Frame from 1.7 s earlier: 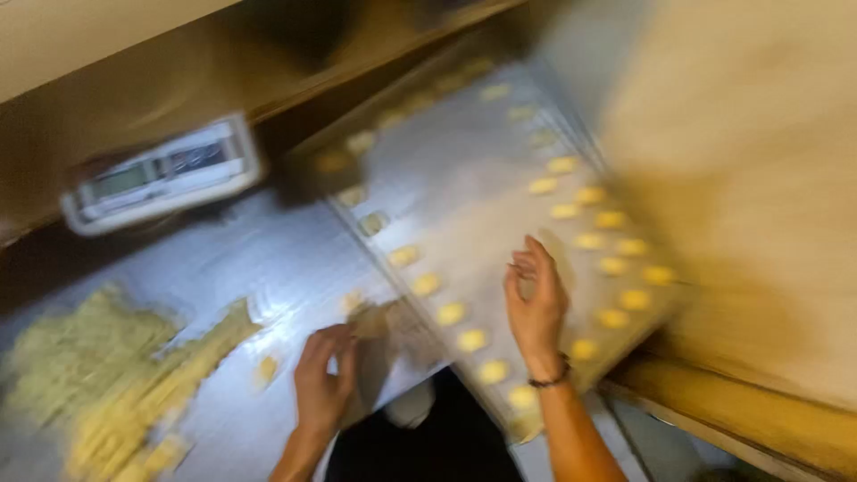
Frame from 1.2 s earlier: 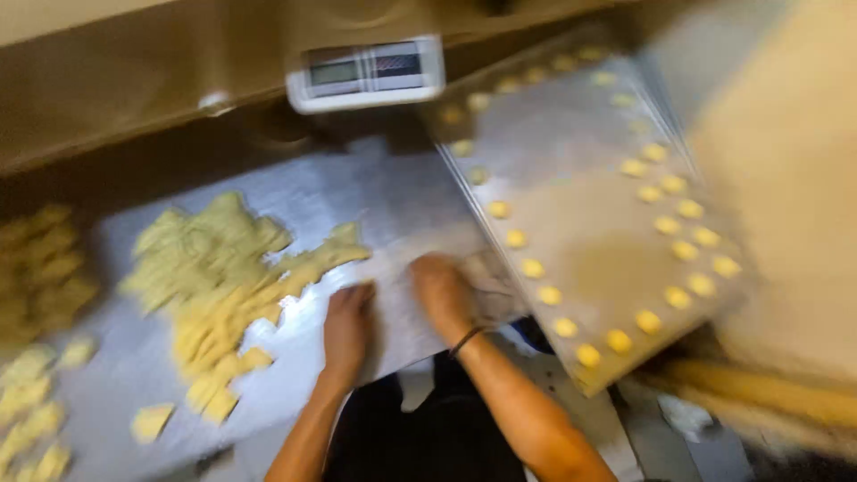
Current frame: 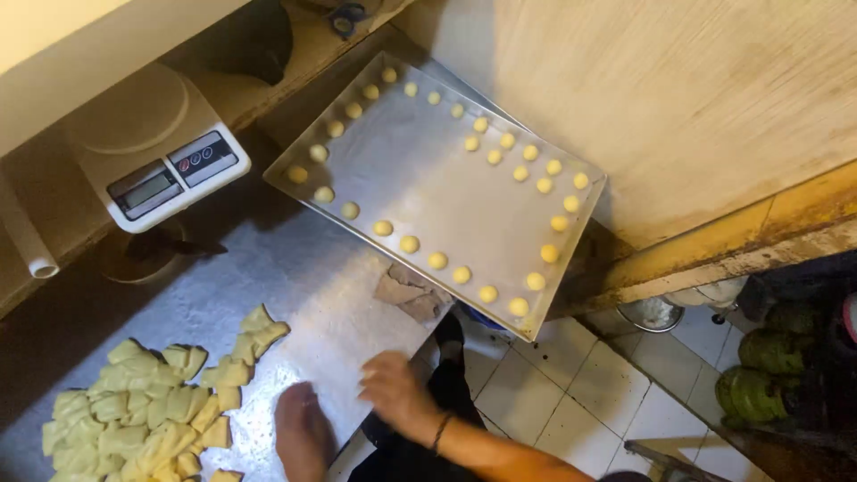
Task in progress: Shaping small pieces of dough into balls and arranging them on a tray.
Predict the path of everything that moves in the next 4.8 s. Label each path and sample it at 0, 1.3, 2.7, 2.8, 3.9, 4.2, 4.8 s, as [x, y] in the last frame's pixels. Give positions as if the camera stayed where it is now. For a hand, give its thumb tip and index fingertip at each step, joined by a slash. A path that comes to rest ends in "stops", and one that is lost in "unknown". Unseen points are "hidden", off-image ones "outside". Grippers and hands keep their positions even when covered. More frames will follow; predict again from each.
left hand: [313, 406]/[310, 389] [310, 406]/[297, 393] [300, 389]/[297, 376] [301, 405]/[302, 388] [308, 395]/[311, 373] [301, 395]/[307, 371] [321, 396]/[320, 383]
right hand: [362, 400]/[362, 396] [363, 363]/[364, 355] [347, 357]/[346, 347] [350, 372]/[350, 366] [344, 376]/[343, 359] [344, 360]/[332, 351] [341, 372]/[341, 363]

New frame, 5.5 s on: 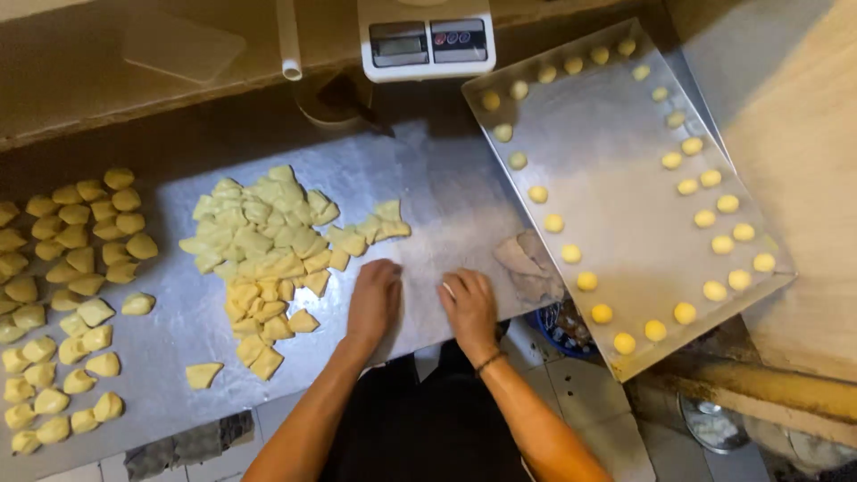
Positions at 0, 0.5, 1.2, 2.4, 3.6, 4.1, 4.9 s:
small yellow dough ball: hidden hidden [402, 285] [621, 121] [635, 96] stops
small yellow dough ball: [447, 288] [445, 286] [440, 291] [667, 126] hidden [648, 114] [648, 114]
left hand: [398, 285]/[402, 273] [406, 293]/[414, 281] [414, 301]/[410, 263] [621, 129]/[645, 83] [650, 213]/[674, 172] unknown
right hand: [438, 287]/[443, 283] [437, 292]/[440, 276] [426, 300]/[441, 273] [638, 148]/[670, 102] [639, 135]/[682, 81] [475, 272]/[476, 235] [413, 242]/[414, 204]

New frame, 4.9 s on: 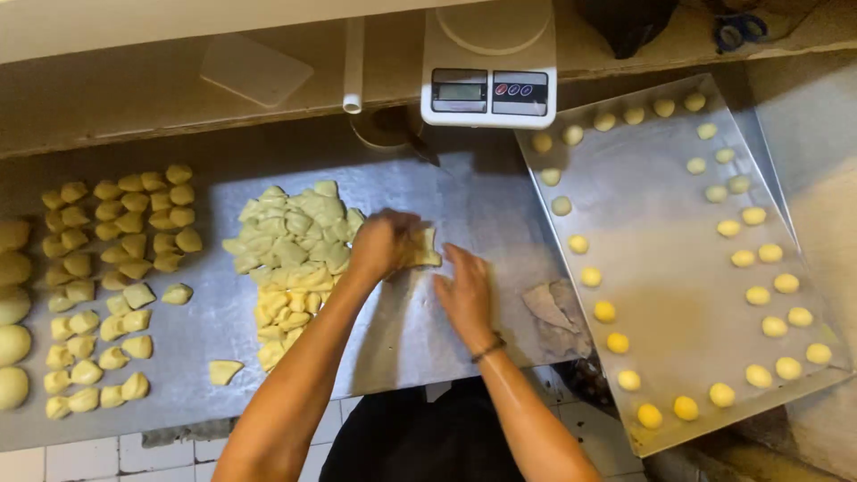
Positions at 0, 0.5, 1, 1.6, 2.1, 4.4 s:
small yellow dough ball: hidden hidden [420, 334] [504, 328] hidden [470, 333]
oblong yellow dough piece: hidden [514, 293] [491, 296] stops
left hand: [411, 233]/[417, 223] [433, 281]/[437, 257] [353, 355]/[353, 341] [355, 350]/[358, 334] [410, 391]/[419, 367] [389, 353]/[389, 340]
right hand: [436, 283]/[443, 246] [516, 292]/[532, 271] [475, 310]/[497, 281] [507, 347]/[521, 310] [444, 365]/[446, 354] [464, 344]/[468, 332]

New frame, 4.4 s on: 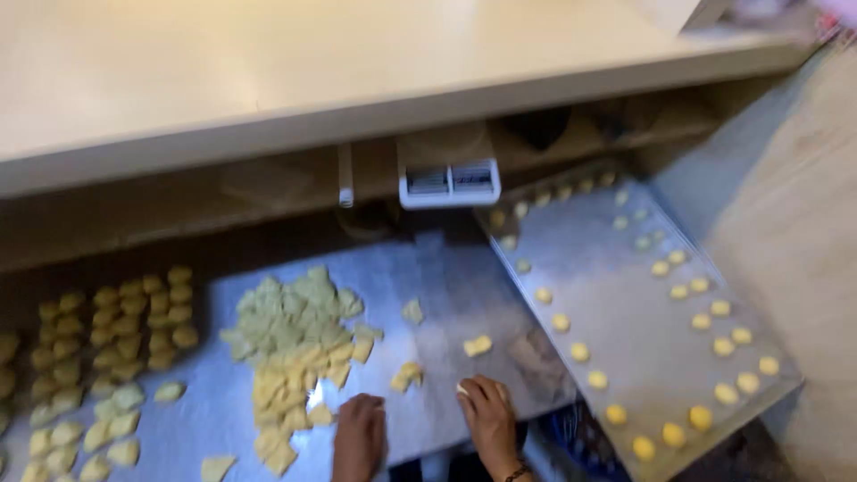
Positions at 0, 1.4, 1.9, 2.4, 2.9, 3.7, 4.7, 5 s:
small yellow dough ball: hidden hidden hidden hidden hidden hidden [513, 308] [583, 212]
small yellow dough ball: [462, 388] hidden [442, 404] hidden hidden [447, 402] [596, 247] [611, 192]
left hand: [387, 416]/[385, 403] [391, 410]/[396, 399] [400, 419]/[407, 403] [381, 405]/[384, 390] [403, 416]/[405, 399] [398, 407]/[403, 404] [517, 324]/[500, 278] [585, 225]/[574, 183]
right hand: [458, 398]/[460, 384] [443, 390]/[444, 380] [443, 410]/[440, 402] [458, 388]/[456, 375] [439, 401]/[441, 391] [439, 402]/[441, 389] [589, 256]/[615, 223] [605, 200]/[626, 167]

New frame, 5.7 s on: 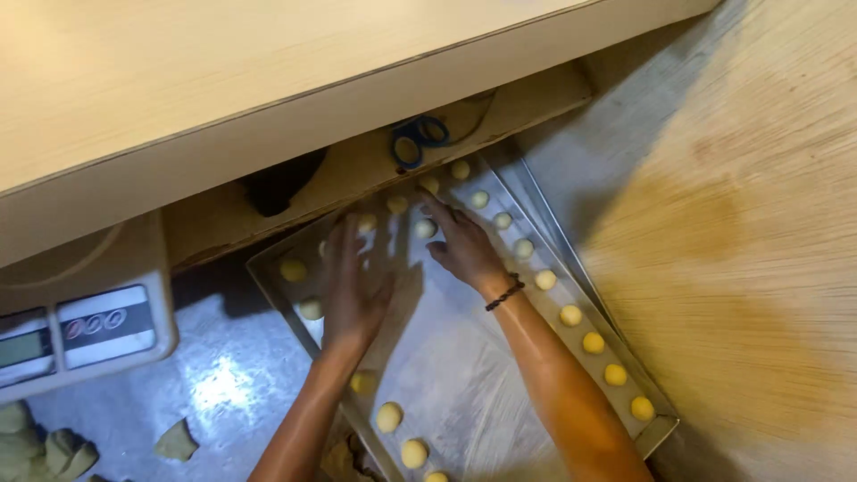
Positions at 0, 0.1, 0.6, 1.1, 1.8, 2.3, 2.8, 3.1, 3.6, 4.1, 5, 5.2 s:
oblong yellow dough piece: [283, 466] [283, 466] [283, 466] [286, 461] [288, 442] stops
left hand: [394, 278]/[354, 220] [354, 316]/[310, 267] outside outside outside outside outside outside outside outside outside outside
right hand: [434, 248]/[427, 192] [429, 243]/[421, 195] [351, 349]/[346, 326] outside/[253, 471] outside outside outside outside outside outside outside outside

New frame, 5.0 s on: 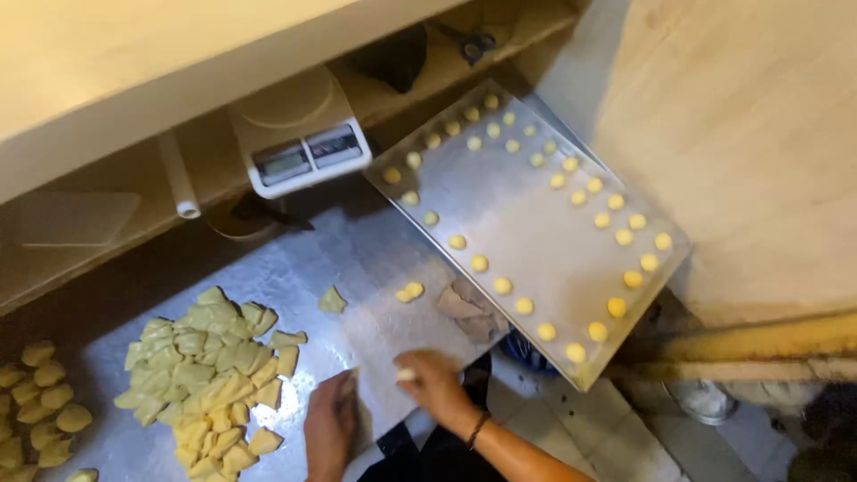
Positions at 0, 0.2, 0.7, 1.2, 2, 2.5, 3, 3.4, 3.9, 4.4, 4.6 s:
small yellow dough piece: hidden hidden hidden hidden hidden hidden hidden hidden [351, 390] [411, 355] [522, 286]
small yellow dough piece: [406, 375] [407, 371] [410, 362] [412, 360] [416, 356] [408, 362] [400, 369] [395, 373] [389, 379] [478, 337] [600, 283]
left hand: [348, 399]/[347, 379] [339, 388]/[347, 376] [353, 383]/[352, 371] [354, 389]/[361, 374] [335, 388]/[335, 372] [361, 388]/[363, 375] [350, 394]/[353, 381] [365, 390]/[369, 379] [366, 405]/[340, 372] [420, 366]/[402, 324] [524, 305]/[520, 255]
right hand: [405, 385]/[402, 363] [413, 369]/[411, 355] [405, 376]/[404, 363] [395, 367]/[391, 357] [406, 365]/[405, 348] [382, 380]/[381, 375] [396, 372]/[397, 361] [381, 384]/[378, 370] [381, 397]/[382, 361] [473, 349]/[483, 329] [588, 293]/[610, 270]

